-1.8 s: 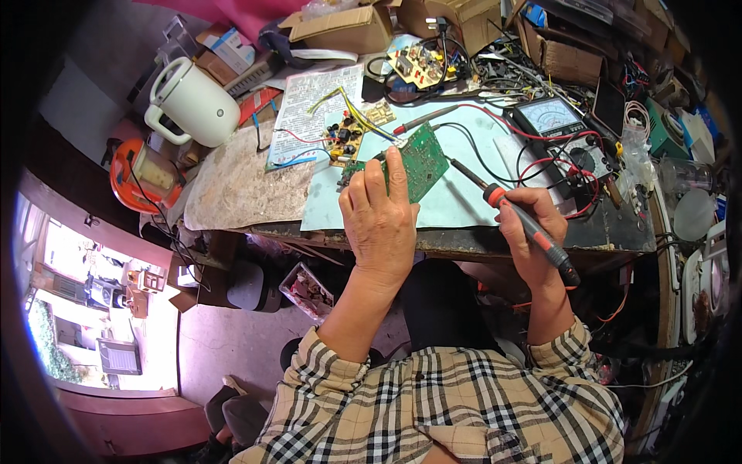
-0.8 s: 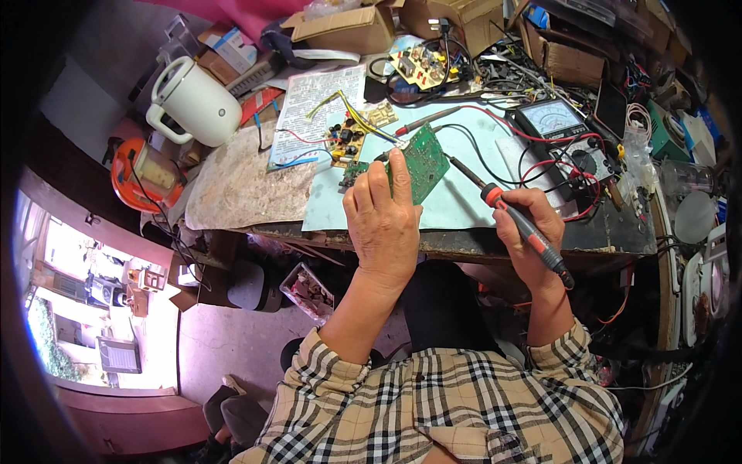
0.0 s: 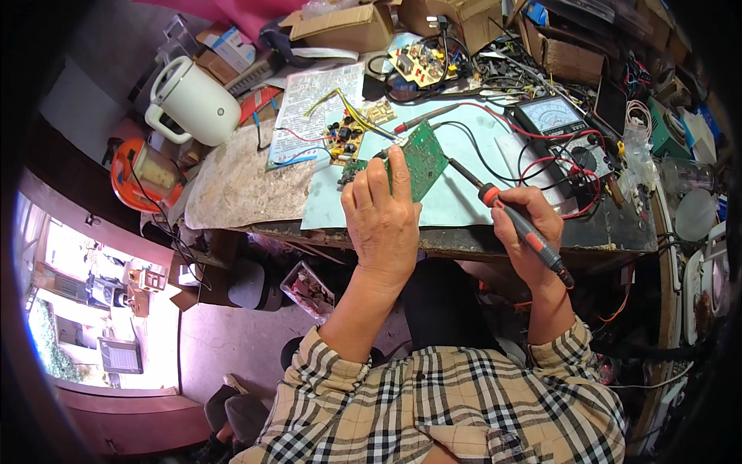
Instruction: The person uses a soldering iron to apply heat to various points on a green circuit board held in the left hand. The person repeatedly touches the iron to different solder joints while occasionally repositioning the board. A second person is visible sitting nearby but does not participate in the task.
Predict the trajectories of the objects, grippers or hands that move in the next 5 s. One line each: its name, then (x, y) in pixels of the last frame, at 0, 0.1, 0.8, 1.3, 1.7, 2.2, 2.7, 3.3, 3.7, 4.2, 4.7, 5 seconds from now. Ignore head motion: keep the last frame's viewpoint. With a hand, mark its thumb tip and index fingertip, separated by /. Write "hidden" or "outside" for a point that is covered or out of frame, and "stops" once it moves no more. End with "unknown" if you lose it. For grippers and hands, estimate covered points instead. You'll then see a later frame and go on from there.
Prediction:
left hand: (413, 206)/(397, 148) (413, 206)/(397, 148) (414, 206)/(395, 148) (406, 204)/(383, 144) (408, 205)/(383, 145) (402, 206)/(370, 145) (402, 204)/(373, 145) stops
right hand: (493, 211)/(505, 197) (492, 212)/(503, 198) (496, 208)/(502, 191) (511, 203)/(507, 194) (509, 202)/(506, 192) (508, 205)/(508, 196) (514, 208)/(511, 204) (515, 207)/(510, 203) (515, 208)/(510, 203) (514, 208)/(511, 204) (504, 216)/(506, 208) (510, 216)/(509, 210)

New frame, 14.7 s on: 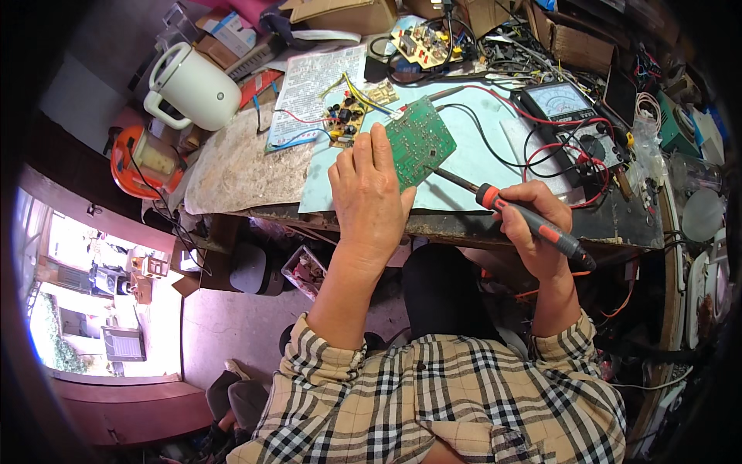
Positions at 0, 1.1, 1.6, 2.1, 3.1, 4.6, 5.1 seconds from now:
grey and orange soldering iron: (512, 211) (513, 210) (515, 208) (517, 208) (516, 208) (515, 209) (524, 198)
right hand: (504, 207)/(506, 196) (502, 209)/(504, 195) (504, 203)/(505, 193) (507, 201)/(507, 192) (505, 203)/(506, 192) (506, 202)/(508, 193) (518, 188)/(519, 181)

